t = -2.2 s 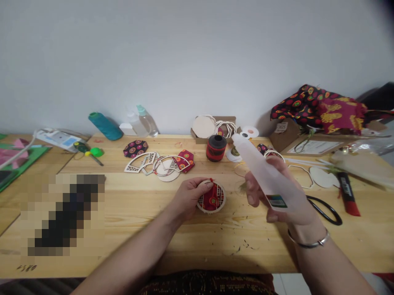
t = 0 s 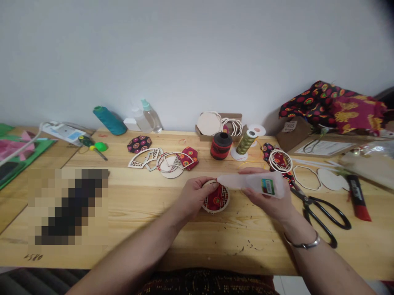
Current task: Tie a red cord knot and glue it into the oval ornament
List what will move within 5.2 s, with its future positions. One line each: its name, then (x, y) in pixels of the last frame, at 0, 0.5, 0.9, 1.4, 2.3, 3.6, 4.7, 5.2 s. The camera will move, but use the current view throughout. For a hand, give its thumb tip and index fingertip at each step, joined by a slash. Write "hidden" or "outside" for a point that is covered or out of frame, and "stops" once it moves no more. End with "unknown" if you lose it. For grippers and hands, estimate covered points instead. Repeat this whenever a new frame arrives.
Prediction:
translucent plastic glue bottle: (254, 183) (251, 198) (262, 184) (253, 190) (260, 177) (255, 169) (250, 205) (253, 201)
right hand: (241, 189)/(240, 176) (234, 199)/(231, 183) (245, 186)/(246, 173) (238, 194)/(237, 180) (251, 180)/(250, 172) (249, 170)/(250, 171) (237, 206)/(232, 188) (238, 200)/(234, 188)

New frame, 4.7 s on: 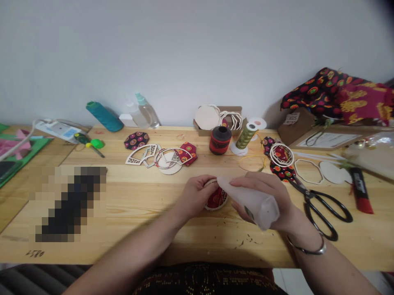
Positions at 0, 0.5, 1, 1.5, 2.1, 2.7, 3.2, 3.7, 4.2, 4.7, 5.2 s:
translucent plastic glue bottle: (249, 200) (252, 197) (255, 185) (257, 184) (255, 190) (259, 164) (255, 166) (255, 175) (255, 202) (260, 176) (259, 186)
right hand: (236, 201)/(230, 184) (237, 196)/(232, 183) (241, 189)/(239, 177) (242, 187)/(241, 176) (238, 190)/(237, 176) (251, 164)/(254, 166) (248, 166)/(249, 168) (243, 178)/(243, 170) (237, 210)/(232, 186) (246, 179)/(247, 170) (238, 188)/(239, 174)

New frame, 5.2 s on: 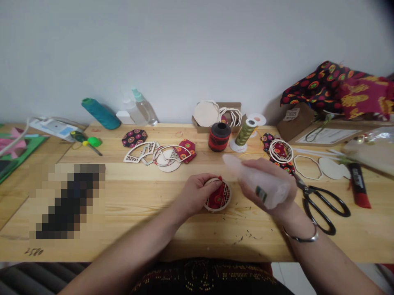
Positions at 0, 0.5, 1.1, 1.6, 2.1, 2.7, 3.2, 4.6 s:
translucent plastic glue bottle: (259, 182) (274, 149) (239, 155) stops
right hand: (238, 184)/(238, 171) (287, 179)/(282, 146) (233, 162)/(234, 150) (245, 167)/(240, 160) (232, 183)/(219, 172) (231, 200)/(221, 169) (229, 195)/(219, 174) (243, 184)/(219, 174)

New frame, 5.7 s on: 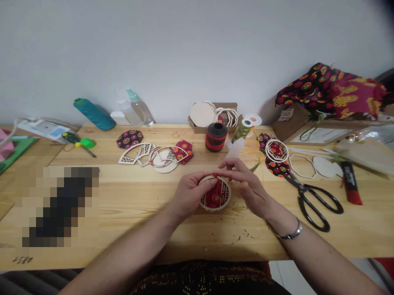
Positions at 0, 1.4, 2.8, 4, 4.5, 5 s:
oval wooden lattice ornament with red fabric and red cord: (215, 193) (212, 191) (215, 200) stops
left hand: (217, 180)/(220, 175) (218, 177)/(220, 177) (221, 184)/(225, 183) (222, 186)/(227, 183) (222, 186)/(226, 187) (223, 187)/(228, 184)
right hand: (242, 185)/(214, 173) (231, 184)/(229, 183) (230, 175)/(225, 162) (228, 183)/(218, 175) (227, 179)/(219, 174) (224, 182)/(221, 180)

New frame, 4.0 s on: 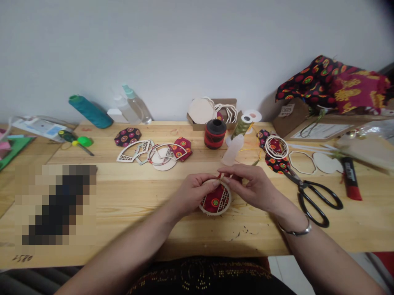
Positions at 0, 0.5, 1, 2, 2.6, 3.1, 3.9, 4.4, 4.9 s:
translucent plastic glue bottle: (233, 150) (233, 150) (233, 150) (233, 150) (233, 150) (233, 150) (233, 150) (264, 141) (261, 152)
left hand: (221, 183)/(227, 180) (221, 183)/(225, 184) (222, 184)/(227, 181) (222, 183)/(226, 182) (221, 182)/(226, 180) (220, 182)/(223, 182) (218, 180)/(222, 180) (217, 177)/(220, 178) (215, 175)/(219, 176)
right hand: (227, 180)/(218, 172) (226, 176)/(218, 171) (223, 179)/(220, 178) (228, 175)/(224, 180) (227, 180)/(224, 180) (227, 182)/(222, 180) (226, 160)/(230, 148) (254, 156)/(270, 128) unknown

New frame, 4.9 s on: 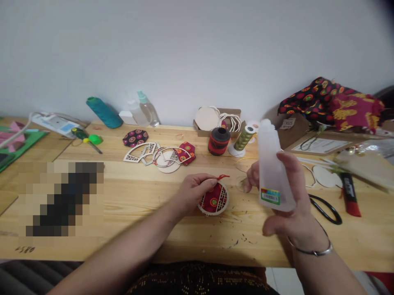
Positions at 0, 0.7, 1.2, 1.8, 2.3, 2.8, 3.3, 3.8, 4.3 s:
translucent plastic glue bottle: (263, 161) (259, 174) (256, 174) (255, 173) (254, 178) (249, 192) (249, 192) (251, 189) (247, 202)

